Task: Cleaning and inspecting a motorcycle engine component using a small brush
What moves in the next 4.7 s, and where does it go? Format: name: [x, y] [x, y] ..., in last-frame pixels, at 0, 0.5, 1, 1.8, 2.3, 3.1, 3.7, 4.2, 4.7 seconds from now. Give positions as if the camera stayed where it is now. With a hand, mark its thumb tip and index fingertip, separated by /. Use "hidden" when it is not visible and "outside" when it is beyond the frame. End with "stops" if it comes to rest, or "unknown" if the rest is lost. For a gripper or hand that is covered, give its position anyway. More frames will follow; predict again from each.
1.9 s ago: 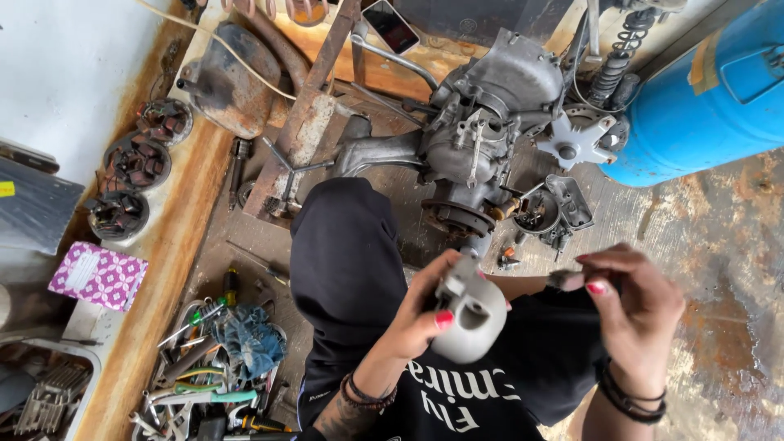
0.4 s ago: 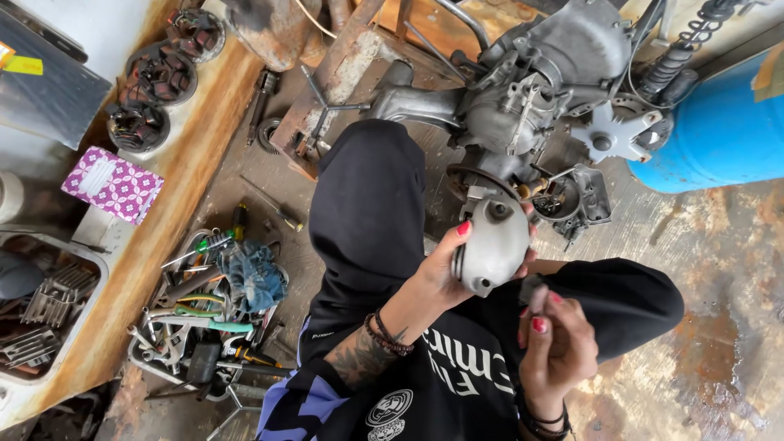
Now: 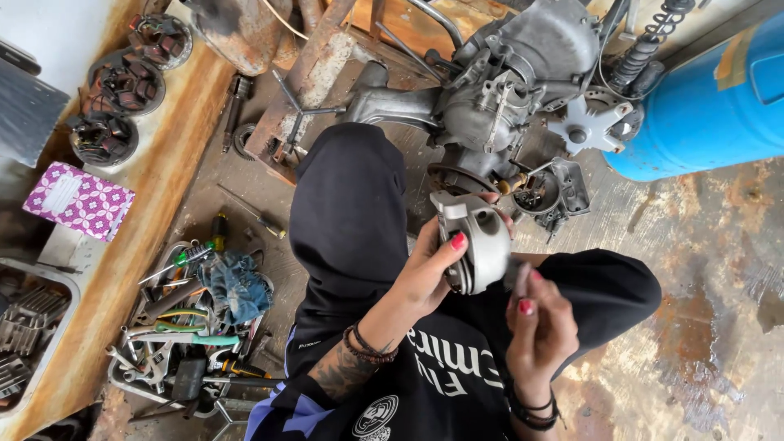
silver metal gear selector housing: [474, 243] [476, 241] [473, 237] [467, 240] [480, 251] [480, 251] [493, 261] [499, 261] [501, 262]
small pinkish brush: [518, 278] [515, 297] [499, 295] [483, 298] [498, 302] [489, 310] [507, 309] [510, 299] [515, 299]
left hand: [469, 238]/[494, 204] [465, 237]/[492, 199] [463, 237]/[483, 190] [451, 241]/[476, 195] [458, 258]/[489, 204] [458, 264]/[489, 205] [482, 272]/[507, 219] [504, 278]/[514, 222] [511, 282]/[516, 224]
right hand: [530, 301]/[533, 280] [523, 321]/[527, 300] [512, 313]/[509, 290] [499, 316]/[492, 297] [514, 322]/[511, 306] [503, 327]/[500, 311] [516, 329]/[517, 308] [518, 321]/[520, 300] [527, 318]/[524, 302]

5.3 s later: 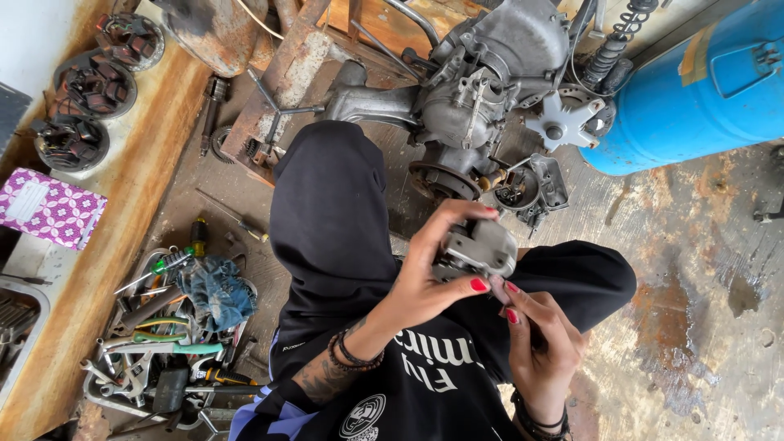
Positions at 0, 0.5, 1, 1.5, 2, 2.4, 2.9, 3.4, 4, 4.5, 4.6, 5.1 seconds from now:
silver metal gear selector housing: [478, 252] [454, 237] [452, 244] [460, 251] [457, 250] [456, 253] [444, 255] [448, 259] [450, 265] [431, 250] [430, 249] [463, 232]
small pinkish brush: [499, 288] [546, 270] [485, 286] [491, 289] [488, 290] [487, 293] [492, 285] [493, 297] [514, 265] [467, 281] [469, 279] [495, 264]
left hand: [489, 275]/[489, 214] [469, 251]/[456, 195] [476, 268]/[462, 208] [485, 270]/[472, 211] [482, 276]/[467, 206] [485, 278]/[467, 208] [462, 253]/[458, 211] [463, 242]/[467, 218] [464, 245]/[470, 222] [405, 202]/[452, 210] [401, 204]/[449, 211] [433, 182]/[480, 186]
right hand: [514, 306]/[511, 288] [548, 298]/[553, 291] [504, 300]/[501, 291] [507, 301]/[503, 291] [504, 303]/[498, 292] [505, 305]/[497, 293] [517, 306]/[509, 292] [509, 317]/[514, 295] [525, 287]/[531, 272] [482, 301]/[482, 286] [481, 298]/[484, 283] [495, 288]/[499, 266]

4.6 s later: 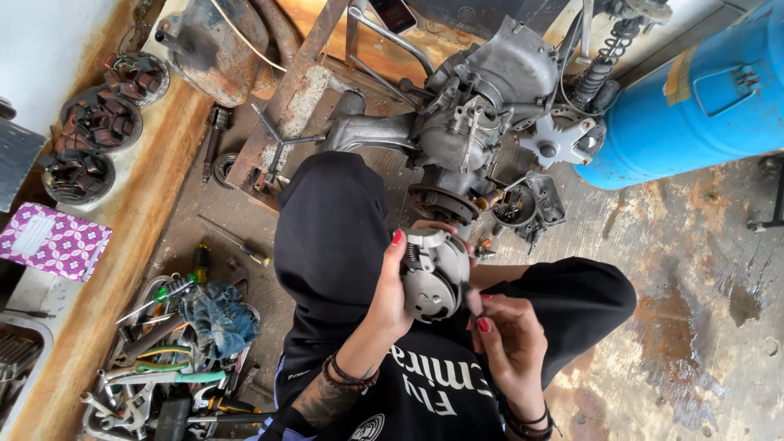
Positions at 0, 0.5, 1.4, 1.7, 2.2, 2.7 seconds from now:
silver metal gear selector housing: [434, 274] [466, 258] [490, 334] [498, 364] [518, 393] [512, 381]
small pinkish brush: [473, 301] [498, 286] hidden hidden hidden hidden
left hand: [404, 232]/[451, 236] [435, 211]/[480, 213] [497, 341]/[509, 281] [503, 418]/[510, 325] outside/[505, 391] outside/[509, 408]
right hand: [486, 320]/[487, 305] [499, 311]/[501, 288] [471, 379]/[499, 322] [500, 412]/[513, 306] [515, 434]/[523, 324] [507, 418]/[523, 317]

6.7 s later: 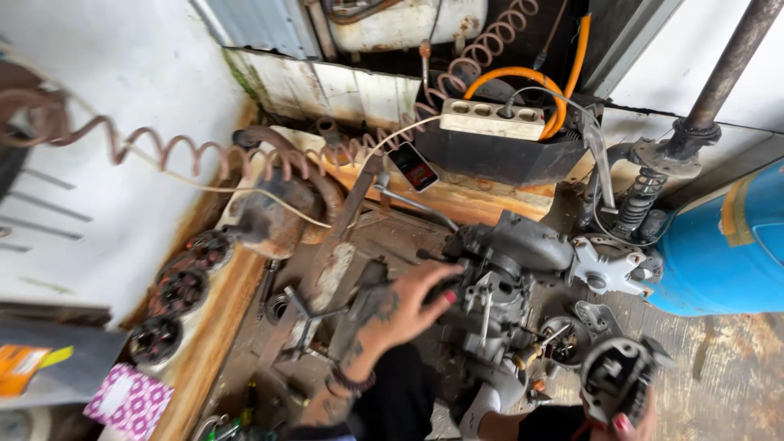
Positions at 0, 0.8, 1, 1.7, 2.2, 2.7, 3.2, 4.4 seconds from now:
silver metal gear selector housing: [619, 381] outside outside outside outside outside outside outside
left hand: [455, 294]/[462, 270] outside outside outside outside outside outside outside
right hand: [611, 421]/[643, 381] outside outside outside outside outside outside outside

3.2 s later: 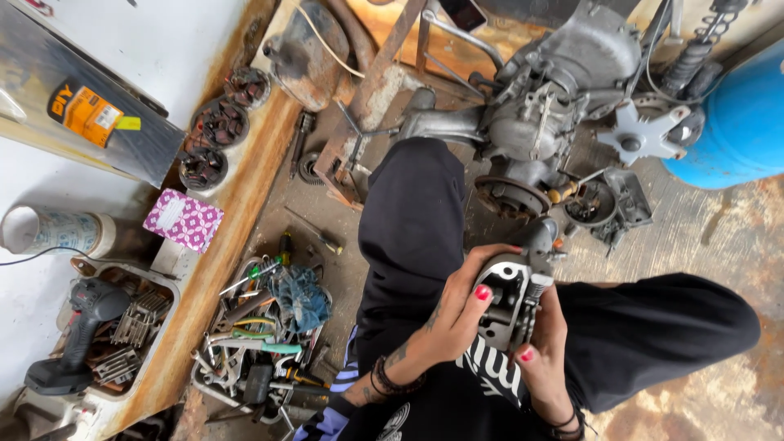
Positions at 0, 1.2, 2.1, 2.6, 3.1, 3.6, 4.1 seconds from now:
silver metal gear selector housing: [511, 303] [479, 293] [479, 295] [481, 295] [481, 296] [481, 296] [474, 294]
left hand: [486, 281]/[514, 251] [448, 254]/[479, 239] [451, 256]/[481, 241] [455, 257]/[484, 243] [454, 258]/[483, 245] [455, 258]/[484, 247] [447, 257]/[478, 251]
right hand: [524, 349]/[523, 270] [509, 318]/[526, 272] [504, 316]/[518, 288] [505, 318]/[519, 282] [504, 318]/[517, 284] [504, 318]/[515, 284] [533, 315]/[536, 273]

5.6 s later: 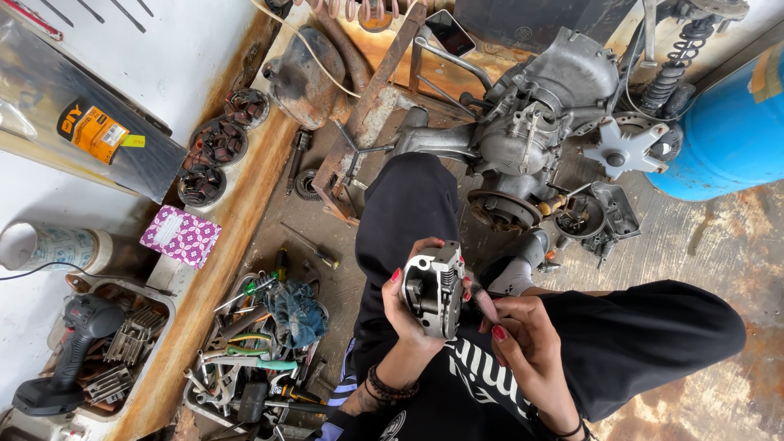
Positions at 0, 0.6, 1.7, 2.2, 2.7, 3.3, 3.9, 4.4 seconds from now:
small pinkish brush: [484, 304] [476, 309] [472, 322] stops
left hand: [402, 270]/[441, 247] [409, 265]/[441, 245] [418, 262]/[464, 258] stops
right hand: [500, 329]/[496, 310] [496, 328]/[483, 311] [485, 338]/[483, 321] [483, 344]/[481, 324] [484, 340]/[482, 320] [489, 338]/[486, 318] [490, 337]/[486, 316] [488, 341]/[484, 324]

